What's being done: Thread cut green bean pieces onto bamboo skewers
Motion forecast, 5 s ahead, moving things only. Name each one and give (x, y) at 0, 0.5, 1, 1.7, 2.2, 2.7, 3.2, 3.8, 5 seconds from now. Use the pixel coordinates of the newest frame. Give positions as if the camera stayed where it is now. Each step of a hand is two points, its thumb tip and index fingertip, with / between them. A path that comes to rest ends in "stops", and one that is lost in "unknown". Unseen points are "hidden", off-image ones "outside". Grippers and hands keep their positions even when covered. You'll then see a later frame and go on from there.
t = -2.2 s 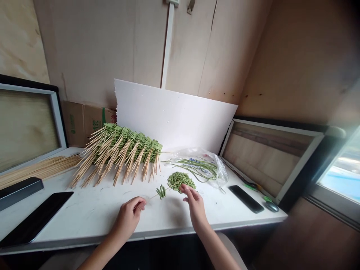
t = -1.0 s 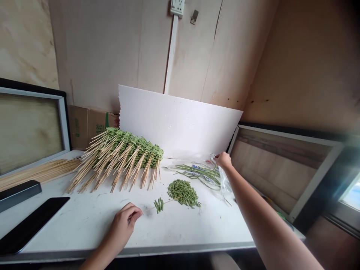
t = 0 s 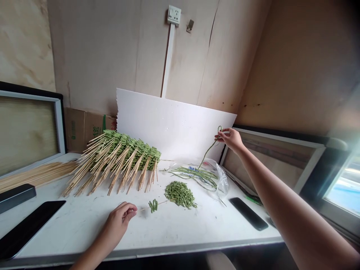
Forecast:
bamboo skewer with a few bean pieces: (153, 205) (133, 214) (121, 219) stops
long green bean: (210, 149) (183, 147) (170, 202) (135, 215) (122, 213) (124, 207) (124, 210) (118, 213) (115, 213)
left hand: (135, 210)/(135, 214) (116, 211)/(117, 213) (136, 185)/(140, 194) (117, 194)/(116, 201) (146, 215)/(147, 224) (138, 207)/(138, 212) (145, 212)/(146, 210) (152, 215)/(152, 216) (150, 217)/(154, 220)
right hand: (216, 132)/(220, 132) (199, 130)/(197, 134) (145, 173)/(144, 174) (161, 213)/(158, 216) (155, 220)/(155, 214) (166, 207)/(166, 204) (166, 210)/(165, 208) (159, 218)/(157, 216) (158, 217)/(157, 218)

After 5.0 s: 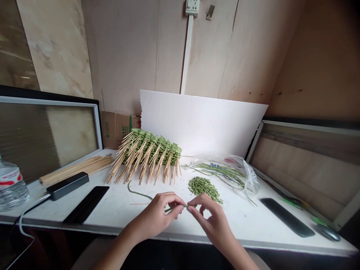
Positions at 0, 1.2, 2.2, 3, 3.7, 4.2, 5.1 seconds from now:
left hand: (184, 206)/(186, 210) (185, 205)/(185, 205) (183, 213)/(186, 220) (186, 204)/(183, 198) (188, 207)/(188, 209) (184, 213)/(187, 221) (187, 202)/(184, 203)
right hand: (191, 208)/(189, 208) (192, 207)/(191, 205) (190, 214)/(190, 217) (189, 204)/(185, 203) (191, 205)/(191, 209) (194, 214)/(192, 218) (187, 211)/(186, 200)

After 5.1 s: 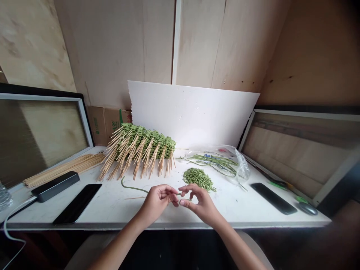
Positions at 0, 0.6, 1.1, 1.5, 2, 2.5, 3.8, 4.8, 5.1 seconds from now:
left hand: (179, 193)/(177, 194) (180, 196)/(179, 196) (173, 205)/(179, 215) (177, 195)/(179, 202) (177, 192)/(178, 190) (182, 200)/(180, 193) (175, 193)/(176, 196) (175, 195)/(176, 194) (175, 196)/(177, 198)
right hand: (180, 201)/(180, 191) (183, 199)/(183, 196) (180, 205)/(182, 208) (185, 193)/(184, 194) (186, 191)/(187, 199) (183, 196)/(182, 196) (186, 192)/(186, 194) (184, 191)/(182, 190) (180, 198)/(181, 196)

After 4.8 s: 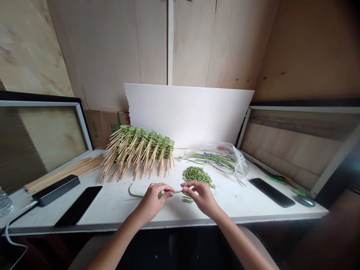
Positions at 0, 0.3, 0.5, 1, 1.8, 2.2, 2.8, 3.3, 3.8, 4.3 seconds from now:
long green bean: (147, 196) (145, 197) (146, 197) (145, 197) (147, 198) (155, 196) (145, 201) (143, 204) (145, 204) (143, 201)
left hand: (174, 193)/(176, 192) (174, 194)/(176, 195) (175, 195)/(178, 197) (174, 191)/(176, 196) (179, 196)/(175, 190) (175, 194)/(175, 193) (173, 190)/(174, 193) (177, 193)/(178, 196) (180, 198)/(178, 206) (175, 188)/(178, 193)
right hand: (183, 188)/(181, 187) (179, 195)/(180, 193) (179, 194)/(178, 197) (182, 190)/(182, 192) (179, 192)/(177, 197) (184, 188)/(184, 192) (177, 197)/(178, 197) (180, 195)/(180, 198) (182, 198)/(181, 205) (183, 190)/(184, 192)

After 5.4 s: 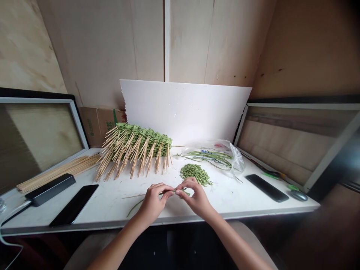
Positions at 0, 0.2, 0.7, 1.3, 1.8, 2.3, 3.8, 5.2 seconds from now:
long green bean: (143, 201) (144, 202) (143, 206) (141, 204) (159, 196) stops
left hand: (174, 191)/(175, 192) (176, 193)/(177, 199) (177, 195)/(176, 203) (175, 191)/(176, 195) (173, 191)/(175, 188) (174, 192)/(176, 194) (176, 193)/(177, 197) (173, 193)/(174, 188)

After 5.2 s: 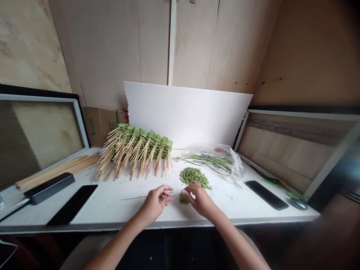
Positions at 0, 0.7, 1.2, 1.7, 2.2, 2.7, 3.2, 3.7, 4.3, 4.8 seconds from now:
long green bean: (161, 198) (163, 199) (164, 204) (160, 216) (159, 216) (161, 210) (164, 199) (168, 211) (167, 197) (175, 195)
left hand: (172, 196)/(173, 192) (173, 196)/(175, 198) (176, 204)/(175, 213) (170, 191)/(175, 193) (172, 194)/(170, 184) (176, 199)/(173, 189) (175, 197)/(175, 196) (177, 203)/(175, 210) (174, 194)/(176, 190) (172, 196)/(175, 194)
right hand: (182, 193)/(182, 198) (177, 197)/(177, 197) (177, 201)/(178, 206) (181, 195)/(182, 195) (185, 188)/(183, 197) (175, 199)/(173, 200) (176, 199)/(176, 197) (178, 197)/(179, 202) (180, 193)/(179, 191) (180, 197)/(180, 196)

